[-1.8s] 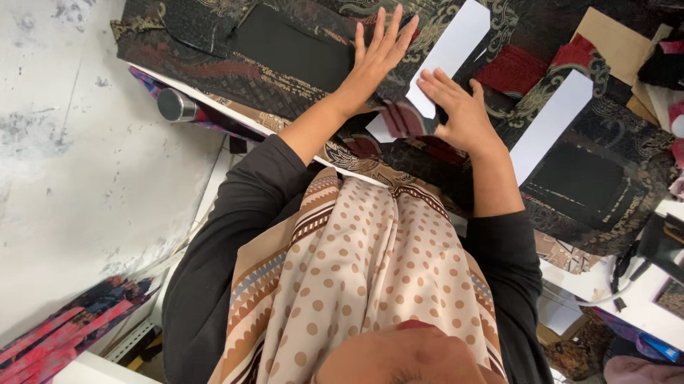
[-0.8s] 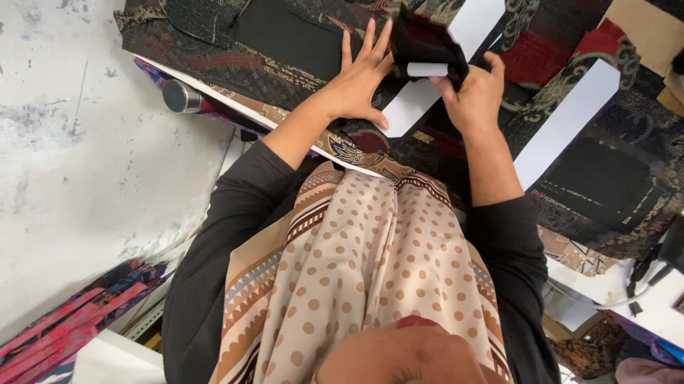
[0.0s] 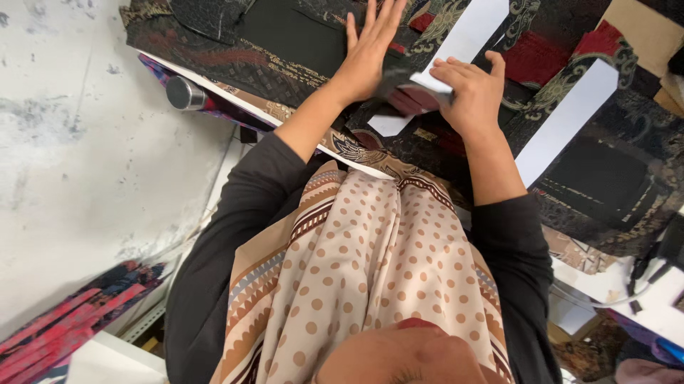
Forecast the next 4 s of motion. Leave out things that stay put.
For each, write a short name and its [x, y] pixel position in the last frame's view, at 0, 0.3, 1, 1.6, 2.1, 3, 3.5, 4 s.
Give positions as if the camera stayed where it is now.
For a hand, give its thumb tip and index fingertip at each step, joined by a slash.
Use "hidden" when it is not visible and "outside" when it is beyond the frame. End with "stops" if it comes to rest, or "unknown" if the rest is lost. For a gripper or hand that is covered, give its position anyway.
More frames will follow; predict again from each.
left hand: [407, 80]/[399, 2] [390, 123]/[399, 76] [398, 125]/[411, 63] [420, 94]/[412, 57] [396, 110]/[404, 63] [401, 71]/[403, 76] [399, 66]/[410, 62] [401, 85]/[393, 56]
right hand: [440, 92]/[436, 72] [437, 72]/[445, 64] [435, 69]/[452, 65] [430, 111]/[441, 67] [441, 67]/[455, 61] [447, 89]/[433, 63] [437, 83]/[435, 65] [435, 92]/[430, 72]

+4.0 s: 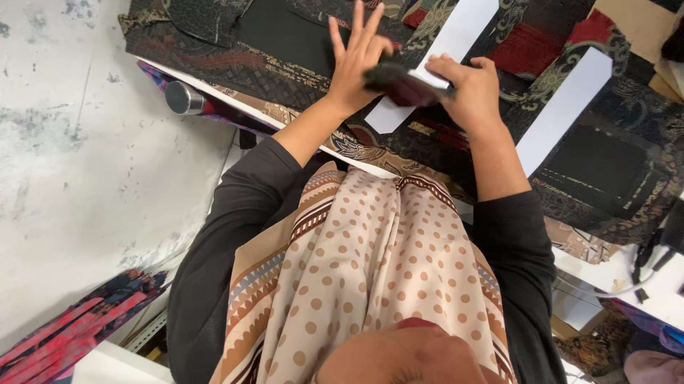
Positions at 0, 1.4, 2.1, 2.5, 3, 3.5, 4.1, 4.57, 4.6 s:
left hand: [400, 81]/[392, 52] [393, 97]/[407, 65] [401, 68]/[396, 19] [391, 109]/[405, 53] [399, 90]/[398, 83] [391, 100]/[382, 62] [398, 67]/[383, 68] [383, 56]/[395, 57] [383, 66]/[392, 57]
right hand: [435, 87]/[429, 67] [428, 76]/[452, 61] [420, 108]/[435, 60] [436, 80]/[434, 56] [434, 100]/[432, 67] [428, 73]/[431, 60] [424, 74]/[429, 57] [428, 80]/[437, 52] [428, 79]/[435, 54]

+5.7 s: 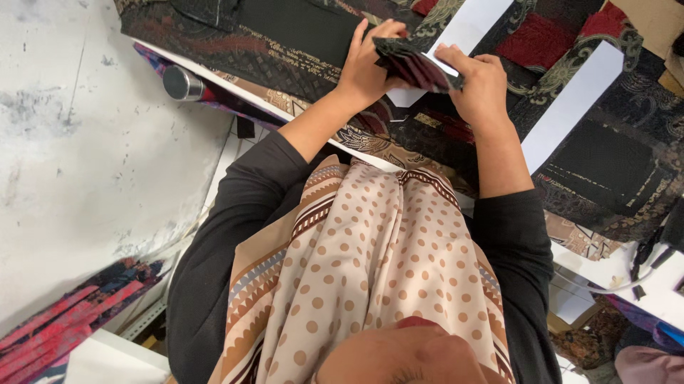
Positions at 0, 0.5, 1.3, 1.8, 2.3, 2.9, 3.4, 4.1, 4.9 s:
stack of batik collar pieces with white interfacing: [454, 43] [453, 42] [451, 41] [452, 40] [458, 38] [460, 36] [458, 40] [448, 27] [443, 27]
left hand: [406, 79]/[409, 52] [400, 102]/[410, 50] [388, 111]/[392, 71] [403, 97]/[391, 77] [410, 84]/[397, 80] [388, 113]/[376, 96] [383, 113]/[371, 89] [366, 56]/[388, 62] [376, 81]/[366, 73]
right hand: [452, 87]/[441, 54] [450, 80]/[441, 48] [446, 76]/[443, 50] [445, 74]/[443, 46] [444, 67]/[453, 58] [451, 59]/[466, 42] [449, 64]/[465, 41] [439, 83]/[423, 48] [440, 56]/[439, 34]

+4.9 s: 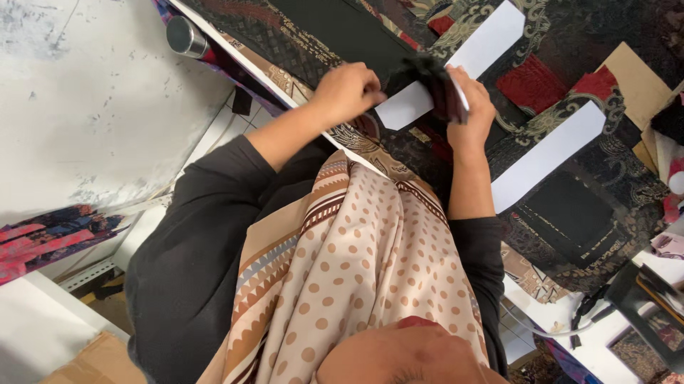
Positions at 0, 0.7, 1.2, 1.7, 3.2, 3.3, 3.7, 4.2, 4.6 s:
stack of batik collar pieces with white interfacing: [457, 66] [463, 69] [469, 64] [463, 65] [437, 38] [394, 30] [372, 25] stops
few batik collar pieces with white interfacing: hidden hidden hidden hidden [470, 73] [470, 73] [478, 76] [473, 70] [471, 93]
left hand: [387, 98]/[379, 88] [381, 117]/[374, 110] [399, 95]/[398, 68] [386, 100]/[378, 90] [400, 34]/[413, 10] [367, 32]/outside [399, 95]/[387, 95] [414, 101]/[418, 83] [420, 115]/[425, 90]
right hand: [448, 92]/[453, 71] [460, 89]/[465, 71] [439, 97]/[444, 81] [450, 94]/[461, 75] [480, 120]/[492, 96] [426, 131]/[444, 104] [427, 128]/[426, 116] [448, 125]/[444, 122] [460, 155]/[461, 145]

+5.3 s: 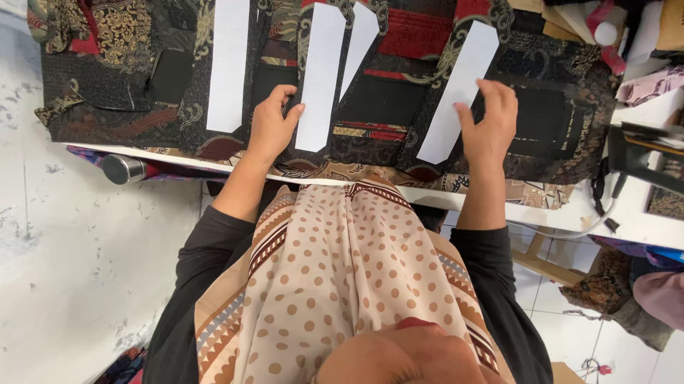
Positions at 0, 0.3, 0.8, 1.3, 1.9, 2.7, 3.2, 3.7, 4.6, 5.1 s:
few batik collar pieces with white interfacing: [321, 77] [321, 78] [321, 79] [340, 81] [483, 50] hidden hidden hidden hidden hidden
stack of batik collar pieces with white interfacing: [458, 92] [458, 92] [458, 92] [458, 92] [485, 57] [467, 39] [429, 84] [388, 87] [406, 81] [403, 97]
left hand: [303, 105]/[293, 89] [303, 102]/[293, 91] [302, 105]/[302, 101] [329, 116]/[336, 99] [440, 91]/[434, 52] [461, 48]/[463, 24] [430, 113]/[414, 17] [296, 122]/[272, 33] [352, 82]/[329, 21] [332, 94]/[341, 84]
right hand: [455, 109]/[479, 83] [426, 152]/[459, 92] [349, 128]/[355, 105] [366, 104]/[370, 106] [472, 72]/[507, 53] [453, 100]/[511, 45] [421, 95]/[427, 69] [421, 106]/[429, 77] [453, 102]/[468, 72] [458, 92]/[464, 76]

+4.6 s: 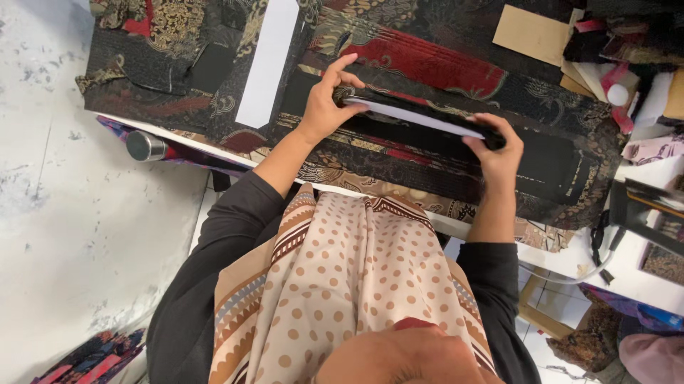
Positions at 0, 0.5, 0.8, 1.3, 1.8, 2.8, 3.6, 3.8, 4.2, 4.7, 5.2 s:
stack of batik collar pieces with white interfacing: [419, 115] [413, 130] [372, 120] [239, 35] [244, 35] [294, 36] [272, 28] hidden hidden hidden hidden
dark batik fabric pieces with gold and red pattern: [169, 34] [169, 34] [169, 34] [169, 34] [169, 34] [168, 11] [266, 78] [291, 42] [303, 44] [297, 50] [299, 52]
left hand: [369, 109]/[357, 53] [349, 118]/[359, 110] [342, 126]/[348, 102] [228, 44]/[208, 26] [241, 37]/[227, 30] [134, 22]/[115, 17] [231, 101]/[181, 27] [261, 112]/[206, 36] [273, 92]/[230, 43] [276, 89]/[245, 56] [279, 84]/[255, 70]
right hand: [460, 140]/[477, 115] [465, 132]/[472, 118] [448, 103]/[463, 88] [343, 83]/[339, 60] [267, 11]/[274, 4] [301, 24]/[323, 0] [292, 26]/[257, 37] outside outside [317, 17]/outside [304, 22]/[306, 14]

